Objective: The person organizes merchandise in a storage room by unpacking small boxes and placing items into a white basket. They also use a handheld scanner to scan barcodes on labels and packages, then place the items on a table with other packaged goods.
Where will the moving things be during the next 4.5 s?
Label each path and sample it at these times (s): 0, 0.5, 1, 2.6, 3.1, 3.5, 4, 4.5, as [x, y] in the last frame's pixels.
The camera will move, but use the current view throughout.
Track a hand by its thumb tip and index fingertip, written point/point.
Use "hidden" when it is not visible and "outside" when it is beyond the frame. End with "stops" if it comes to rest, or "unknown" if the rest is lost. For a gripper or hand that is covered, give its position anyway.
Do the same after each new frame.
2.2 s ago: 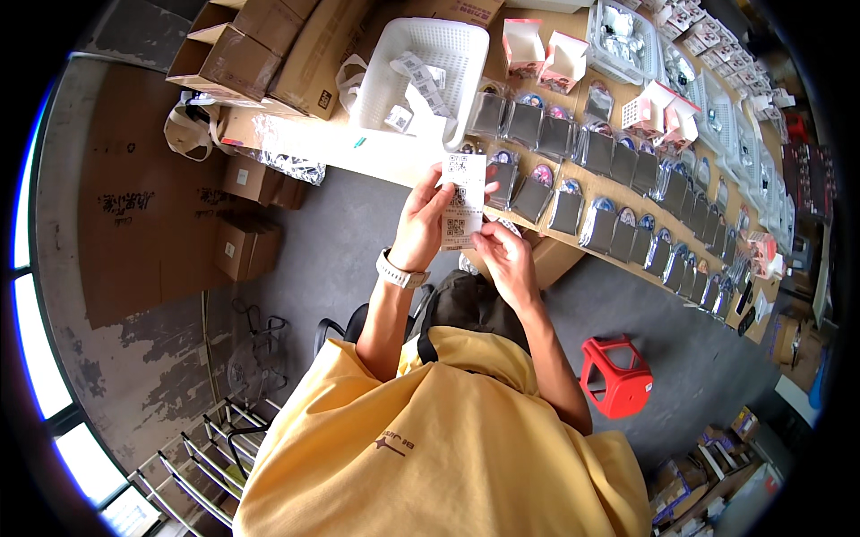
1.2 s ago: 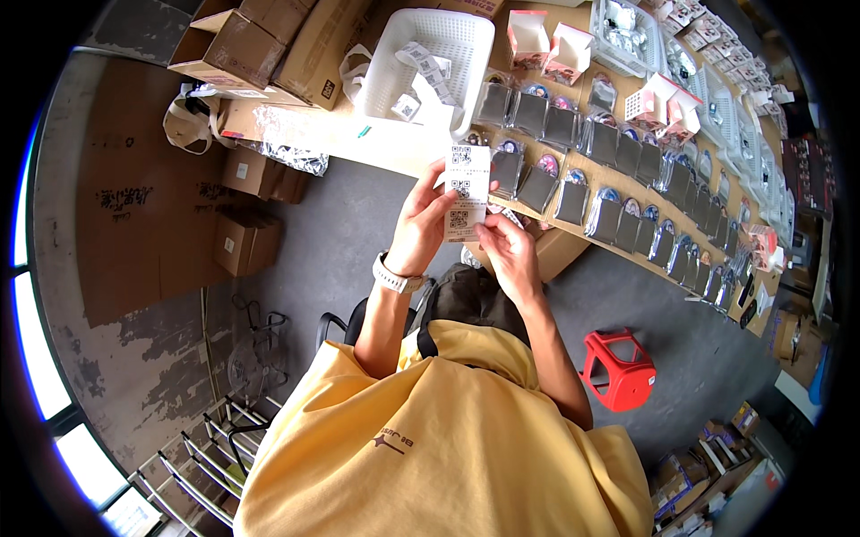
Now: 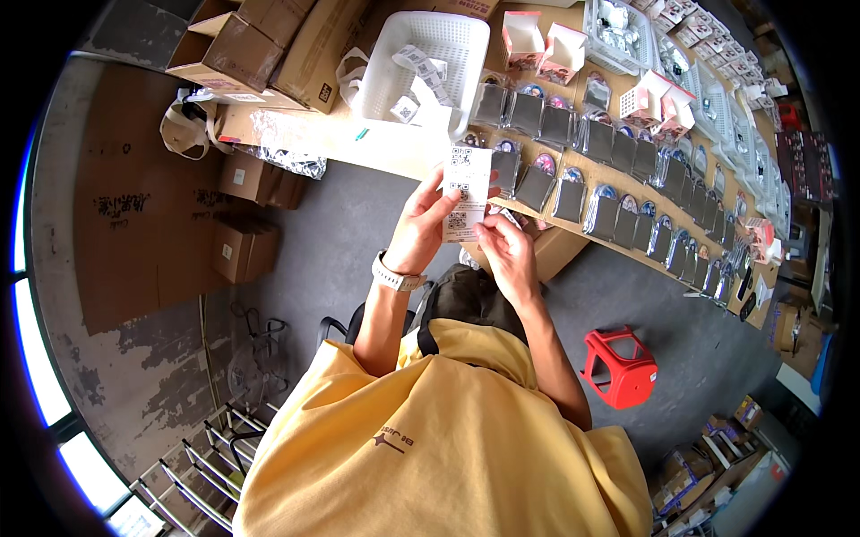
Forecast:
strip of white QR code labels: [465, 192] [458, 181] [490, 165] [479, 154] [503, 170] [459, 167] [452, 153] [447, 146]
black handheld barcode scanner: hidden hidden hidden [733, 350] [696, 288] [641, 283] [575, 263] [533, 243]
left hand: [458, 190]/[469, 157] [456, 181]/[461, 149] [489, 163]/[489, 132] [484, 143]/[473, 132] [503, 169]/[504, 162] [456, 163]/[467, 156] [444, 146]/[463, 133] [443, 148]/[453, 123]
right hand: [475, 229]/[475, 233] [523, 237]/[516, 227] [646, 301]/[640, 297] [729, 368]/[728, 355] [701, 336]/[685, 257] [674, 326]/[636, 244] [561, 305]/[591, 230] [524, 283]/[553, 214]

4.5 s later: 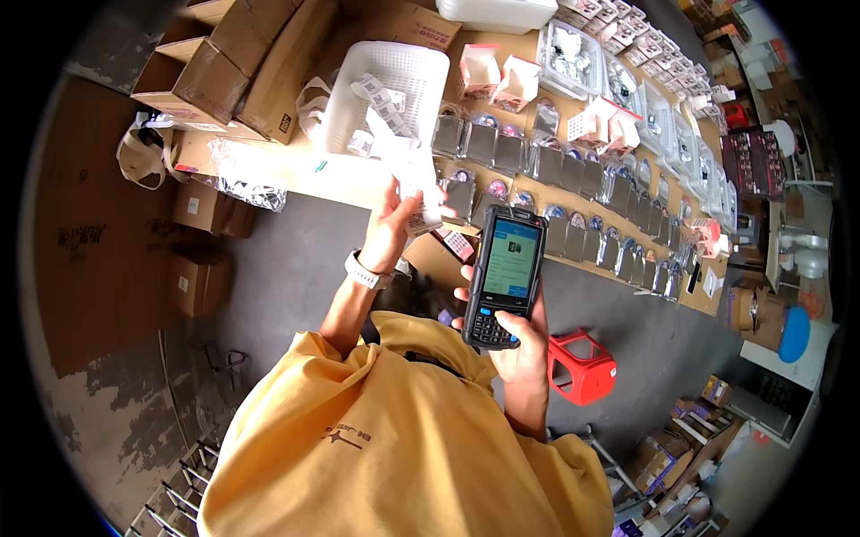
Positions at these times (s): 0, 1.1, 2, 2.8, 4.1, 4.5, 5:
strip of white QR code labels: [419, 188] [415, 187] [383, 187] [385, 193] [398, 184] [380, 188] [357, 194]
black handheld barcode scanner: [504, 277] [423, 291] [436, 282] [443, 280] [400, 300] [422, 289] [442, 277]
left hand: [416, 191]/[424, 166] [413, 203]/[424, 177] [383, 195]/[389, 171] [364, 178]/[383, 179] [392, 211]/[403, 182] [373, 199]/[381, 190] [335, 204]/[345, 203]
right hand: [500, 313]/[518, 249] [431, 320]/[425, 259] [427, 318]/[453, 250] [431, 318]/[460, 249] [406, 329]/[406, 270] [417, 322]/[435, 261] [437, 312]/[449, 247]

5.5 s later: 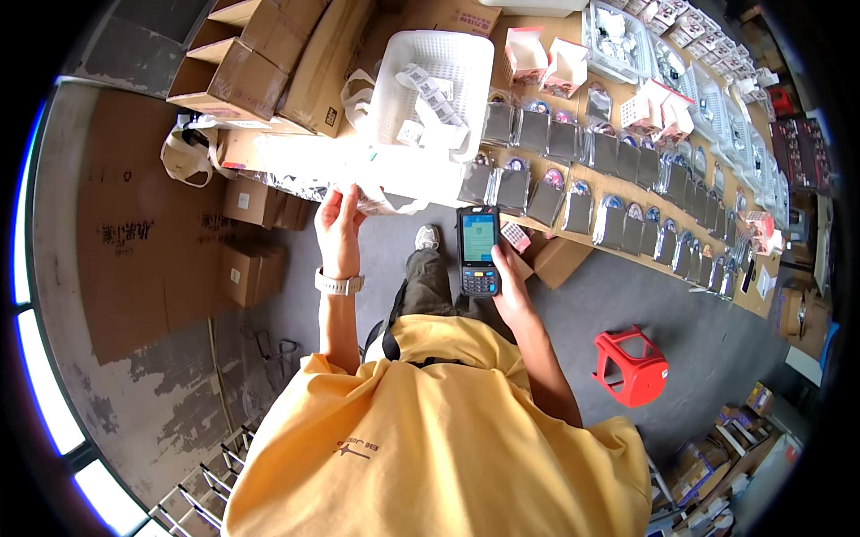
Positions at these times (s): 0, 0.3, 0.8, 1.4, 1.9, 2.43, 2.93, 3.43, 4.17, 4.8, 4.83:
strip of white QR code labels: [374, 181] [305, 144] [280, 99] [296, 93] [327, 99] [346, 132] [344, 139] [351, 134] [358, 146] [362, 173] [363, 173]
black handheld barcode scanner: [478, 251] [440, 230] [446, 201] [432, 202] [428, 184] stops
single white QR code sticker: hidden hidden hidden hidden hidden hidden hidden hidden [357, 199] [460, 226] [463, 228]
left hand: [351, 189]/[360, 181] [285, 155]/[293, 150] [267, 111]/[279, 107] [285, 108]/[294, 106] [325, 115]/[333, 102] [320, 178]/[322, 179] [327, 199]/[326, 192] [338, 198]/[338, 191] [340, 207]/[346, 197] [359, 178]/[363, 163] [360, 178]/[365, 164]
right hand: [493, 250]/[488, 232] [454, 217]/[445, 219] [452, 187]/[466, 182] [441, 156]/[446, 157] [430, 148]/[426, 148] [332, 191]/[327, 160] [343, 195]/[345, 177] [350, 194]/[356, 182] [367, 200]/[371, 194] [470, 227]/[468, 222] [472, 229]/[469, 224]

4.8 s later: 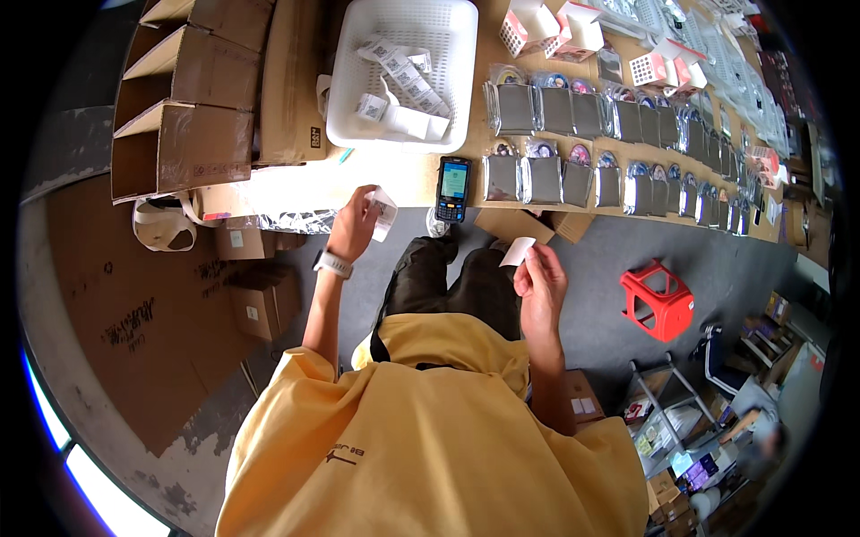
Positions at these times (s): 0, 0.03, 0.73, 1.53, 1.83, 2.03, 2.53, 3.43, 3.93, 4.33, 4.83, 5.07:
strip of white QR code labels: [380, 204] [380, 202] [380, 183] stops
single white QR code sticker: [517, 251] [520, 252] [517, 268] [530, 277] [571, 288] [601, 305] [673, 337] [707, 305] [736, 287] [751, 258] [745, 243] [737, 238]
left hand: [375, 208]/[374, 188] [375, 205]/[374, 187] [380, 201]/[373, 183] [453, 208]/[448, 194] [545, 281]/[551, 284] [602, 304]/[606, 290] [672, 340]/[685, 315] [707, 311]/[726, 287] [740, 294]/[748, 269] [742, 283]/[746, 258] [728, 280]/[732, 258] [701, 262]/[704, 241]
right hand: [530, 252]/[523, 244] [531, 254]/[525, 246] [528, 267]/[530, 258] [544, 278]/[539, 271] [576, 294]/[590, 284] [602, 314]/[626, 303] [662, 349]/[686, 342] [702, 313]/[704, 310] [736, 294]/[740, 291] [746, 280]/[750, 268] [744, 268]/[745, 253] [735, 264]/[736, 249]

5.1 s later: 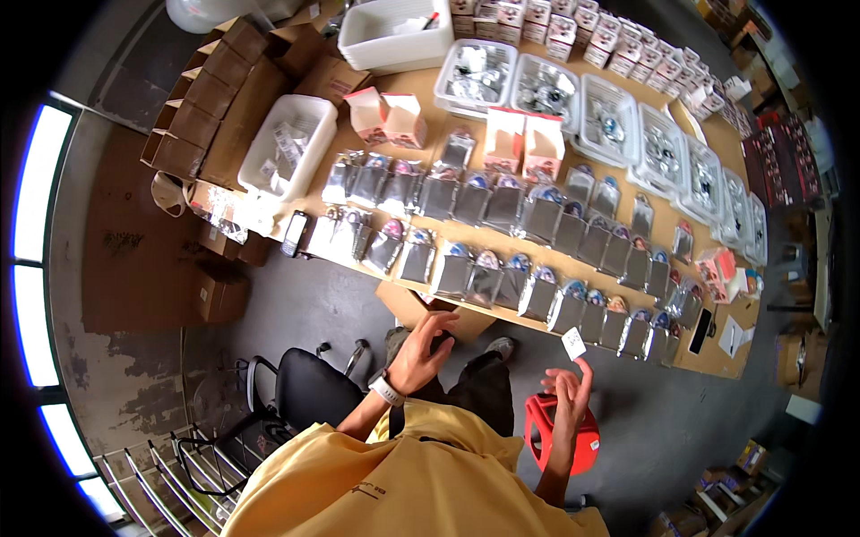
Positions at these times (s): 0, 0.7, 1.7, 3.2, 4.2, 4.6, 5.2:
single white QR code sticker: [574, 342] [452, 334] [505, 364] [564, 376] hidden hidden hidden
small open pink and white box: [367, 115] [370, 119] [497, 368] [582, 338] [667, 343] [528, 440] [331, 473]
silver foil packet with character badge: hidden hidden hidden hidden [654, 300] [508, 371] [318, 410]
left hand: [449, 342]/[455, 316] [368, 135]/[370, 139] [492, 350]/[496, 341] [565, 383]/[530, 314] [636, 401]/[631, 335] [525, 470]/[513, 410] [377, 495]/[343, 443]
right hand: [560, 377]/[573, 359] [429, 367]/[449, 353] [521, 372]/[531, 368] [650, 289]/[661, 286] [659, 305]/[660, 285] [522, 359]/[512, 348] [317, 392]/[314, 382]

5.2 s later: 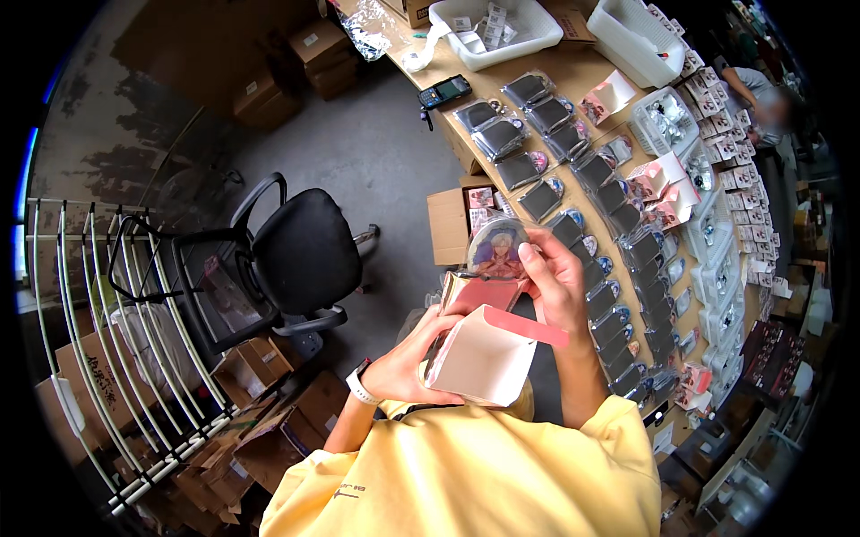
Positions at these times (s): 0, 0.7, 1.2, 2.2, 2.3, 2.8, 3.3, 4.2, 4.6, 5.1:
small open pink and white box: [481, 356] [437, 172] [402, 126] [395, 120] [396, 119] [399, 118] [417, 126] [500, 464] [584, 462] [639, 363]
silver foil packet with character badge: [489, 268] [468, 130] [439, 110] [427, 105] [428, 104] [428, 106] [456, 118] [532, 461] [611, 458] [655, 382]
left hand: [463, 404]/[474, 322] [408, 209]/[431, 152] [371, 132]/[409, 116] [366, 122]/[403, 110] [366, 121]/[404, 109] [370, 120]/[407, 108] [376, 125]/[423, 113] [457, 452]/[522, 454] [553, 464]/[600, 449] [624, 392]/[626, 371]
right hand: [524, 249]/[510, 235] [492, 122]/[488, 123] [454, 110]/[452, 114] [440, 106]/[439, 109] [441, 105]/[439, 108] [441, 109]/[439, 111] [458, 124]/[463, 124] [525, 478]/[536, 473] [604, 465]/[614, 462] [663, 380]/[668, 378]

